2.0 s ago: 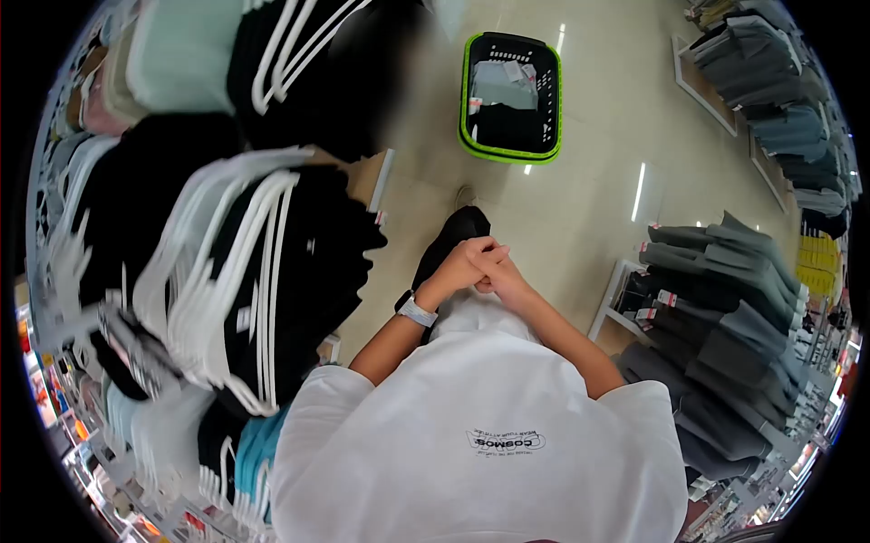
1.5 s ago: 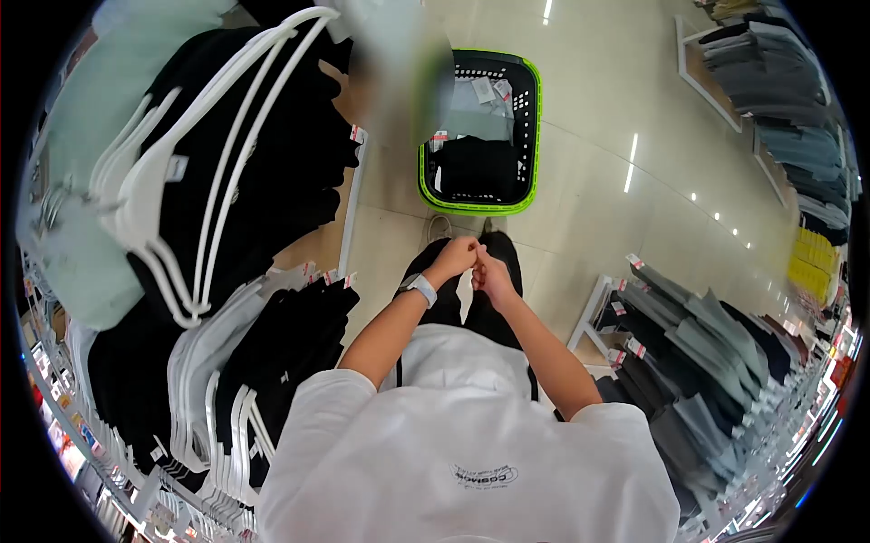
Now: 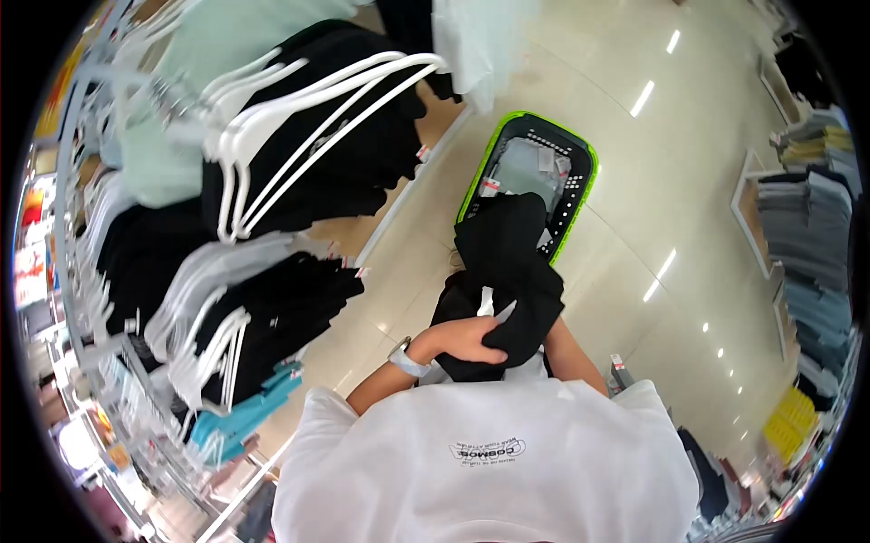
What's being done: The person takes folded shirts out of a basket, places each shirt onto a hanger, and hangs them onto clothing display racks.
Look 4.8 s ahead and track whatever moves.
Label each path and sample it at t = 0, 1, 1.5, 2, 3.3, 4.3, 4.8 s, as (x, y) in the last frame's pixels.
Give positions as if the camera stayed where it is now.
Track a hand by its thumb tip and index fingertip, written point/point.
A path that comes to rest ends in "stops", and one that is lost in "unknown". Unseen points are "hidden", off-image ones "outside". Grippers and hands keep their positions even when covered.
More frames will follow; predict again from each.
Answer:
black T-shirt with white chest lettering: (506, 265) (338, 399) (335, 412) (336, 407) (314, 405) (310, 429) (307, 433)
left hand: (505, 361)/(506, 346) (301, 429)/(303, 404) (311, 432)/(313, 408) (318, 438)/(327, 426) (256, 453)/(249, 440) (262, 477)/(267, 481) (266, 482)/(272, 483)
right hand: (512, 293)/(514, 268) (373, 448)/(350, 446) (327, 470)/(304, 445) (326, 442)/(303, 437) (247, 421)/(248, 397) (297, 417)/(306, 411) (317, 446)/(309, 425)

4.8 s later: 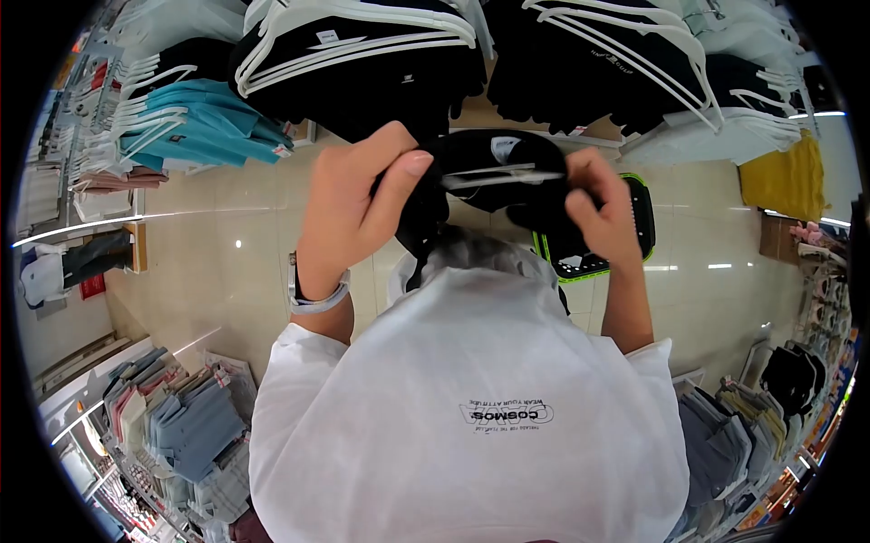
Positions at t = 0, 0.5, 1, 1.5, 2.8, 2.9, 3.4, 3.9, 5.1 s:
black T-shirt with white chest lettering: (492, 176) (494, 191) (444, 174) (411, 171) (645, 95) (636, 88) (621, 81) (629, 87) (663, 96)
white hanger: (639, 23) (639, 23) (639, 23) (639, 23) (639, 23) (654, 31) (692, 36) (746, 152) (689, 145)
left hand: (427, 156)/(408, 170) (447, 190)/(425, 192) (347, 133)/(335, 144) (318, 158)/(303, 169) (639, 109)/(619, 113) (642, 108)/(620, 111) (623, 79)/(605, 82) (629, 67)/(614, 73) (682, 125)/(670, 115)
right hand: (557, 199)/(568, 175) (541, 168)/(547, 140) (574, 154)/(574, 147) (548, 153)/(541, 142) (713, 44)/(706, 36) (699, 42)/(688, 39) (730, 47)/(726, 46) (813, 228)/(804, 228) (713, 140)/(715, 137)

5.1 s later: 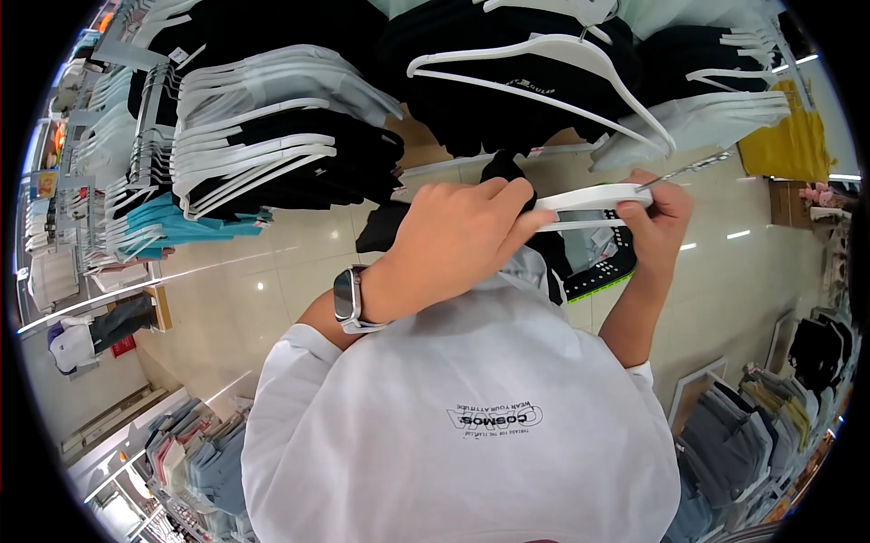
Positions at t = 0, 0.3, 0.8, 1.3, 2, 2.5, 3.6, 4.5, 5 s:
black T-shirt with white chest lettering: (500, 183) (377, 226) (468, 220) (496, 211) (478, 227) (506, 225) (559, 201) (682, 261) (686, 218)
white hanger: (598, 200) (582, 181) (547, 146) (482, 150) (439, 184) (481, 202) (647, 179) (757, 236) (735, 141)
white hanger: (557, 57) (557, 57) (557, 57) (557, 57) (557, 57) (557, 57) (557, 57) (560, 69) (559, 100)
left hand: (533, 217)/(514, 208) (522, 201)/(504, 184) (472, 169)/(452, 157) (419, 176)/(404, 163) (400, 171)/(381, 181) (457, 203)/(439, 184) (468, 163)/(467, 144) (482, 70)/(476, 64) (478, 103)/(456, 116)
right hand: (610, 206)/(619, 195) (619, 207)/(639, 202) (509, 241)/(521, 226) (661, 187)/(622, 183) (660, 236)/(644, 227) (581, 230)/(580, 207) (682, 228)/(698, 225) (762, 310)/(769, 311) (761, 216)/(767, 214)

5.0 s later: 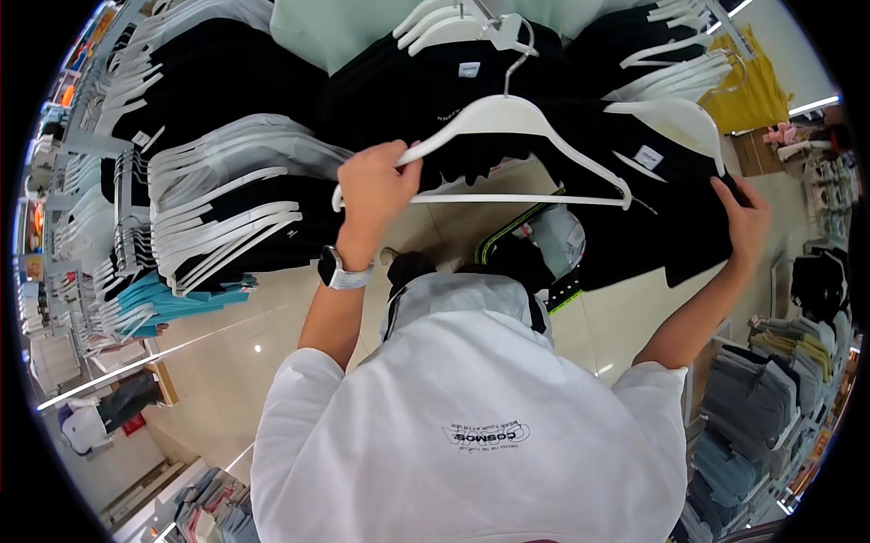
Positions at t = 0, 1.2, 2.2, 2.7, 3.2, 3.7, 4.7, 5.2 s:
black T-shirt with white chest lettering: (646, 204) (486, 156) (475, 126) stops
black T-shirt with small logo: (517, 259) (517, 259) (517, 259) (517, 259) (528, 264) (537, 272) (341, 341) (263, 389)
white hanger: (673, 119) (468, 59) (464, 43) stops
white hanger: (496, 125) (480, 102) (273, 292) stops
left hand: (418, 148)/(400, 165) (370, 149)/(356, 136) (412, 256)/(414, 265) (506, 278)/(502, 277) (519, 273)/(512, 274) (534, 281)/(535, 272) (292, 376)/(282, 351) (245, 409)/(256, 393)
right hand: (717, 182)/(724, 178) (542, 78)/(552, 78) (531, 258)/(528, 261) (519, 295)/(521, 294) (526, 279)/(533, 276) (551, 313)/(544, 313) (361, 341)/(358, 320) (283, 437)/(264, 421)

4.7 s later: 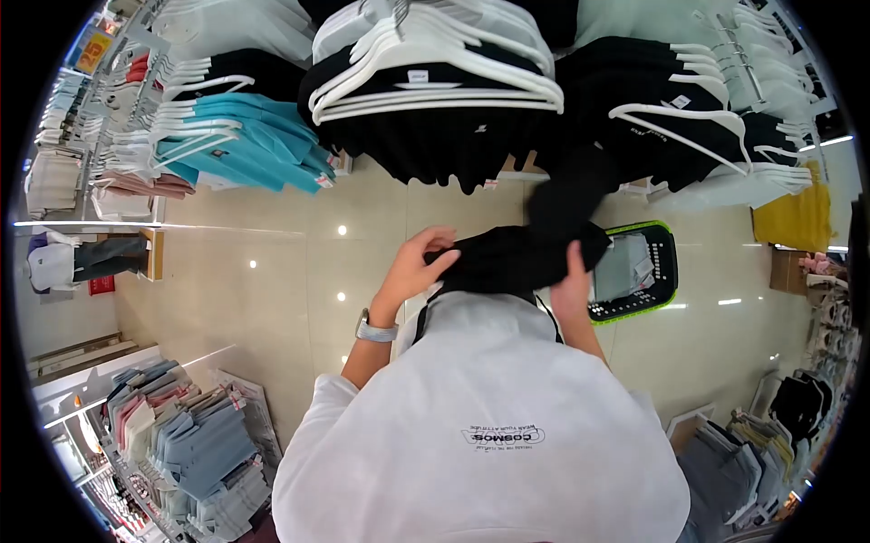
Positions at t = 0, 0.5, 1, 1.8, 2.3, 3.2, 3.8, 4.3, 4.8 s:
black T-shirt with small logo: (523, 244) (422, 258) (451, 260) (449, 225) (421, 222) (388, 310) (390, 275) (442, 269) (488, 290)
left hand: (457, 260)/(453, 227) (413, 268)/(427, 255) (467, 304)/(474, 262) (317, 192)/(324, 184) (310, 217)/(319, 200) (343, 357)/(349, 327) (268, 285)/(273, 267) (316, 289)/(319, 273) (447, 304)/(455, 289)
right hand: (579, 243)/(567, 227) (438, 327)/(426, 295) (470, 263)/(470, 257) (610, 142)/(603, 152) (586, 163)/(573, 163) (464, 276)/(467, 261) (509, 277)/(511, 241) (554, 241)/(545, 227) (521, 280)/(527, 279)

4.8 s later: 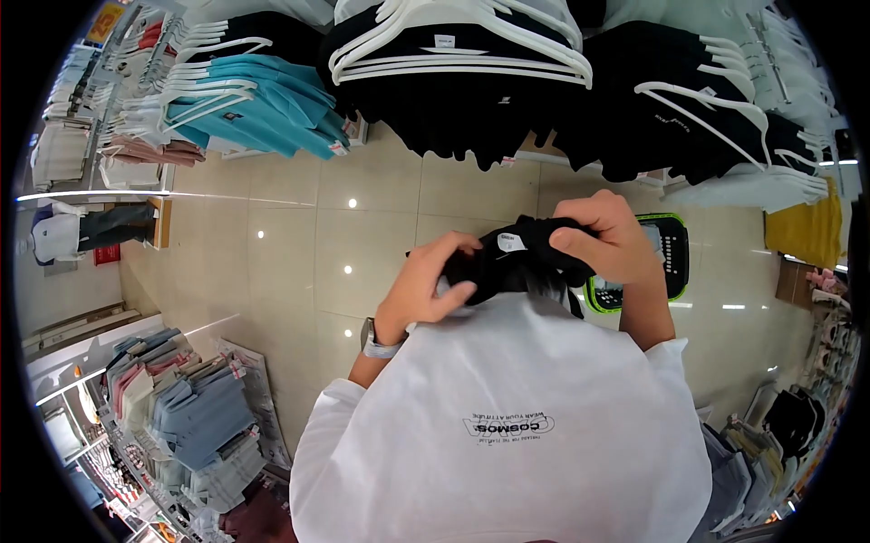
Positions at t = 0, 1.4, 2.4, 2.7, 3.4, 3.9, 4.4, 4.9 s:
black T-shirt with small logo: (510, 258) (371, 135) (362, 129) (367, 129) (412, 120) (480, 117) (510, 122) (419, 119)
white hanger: (449, 30) (449, 30) (467, 14) outside (651, 97) (643, 160) (611, 127) (581, 121)
left hand: (466, 270)/(475, 255) (373, 161)/(376, 161) (351, 153)/(352, 153) (355, 148)/(359, 147) (402, 107)/(396, 118) (458, 101)/(450, 117) (522, 100)/(517, 98) (550, 112)/(538, 96)
right hand: (553, 243)/(557, 244) (486, 19)/(500, 29) (495, 14)/(513, 22) (550, 5)/(571, 21) (768, 182)/(755, 198) (729, 156)/(729, 157) (631, 121)/(655, 131) (599, 131)/(624, 115)

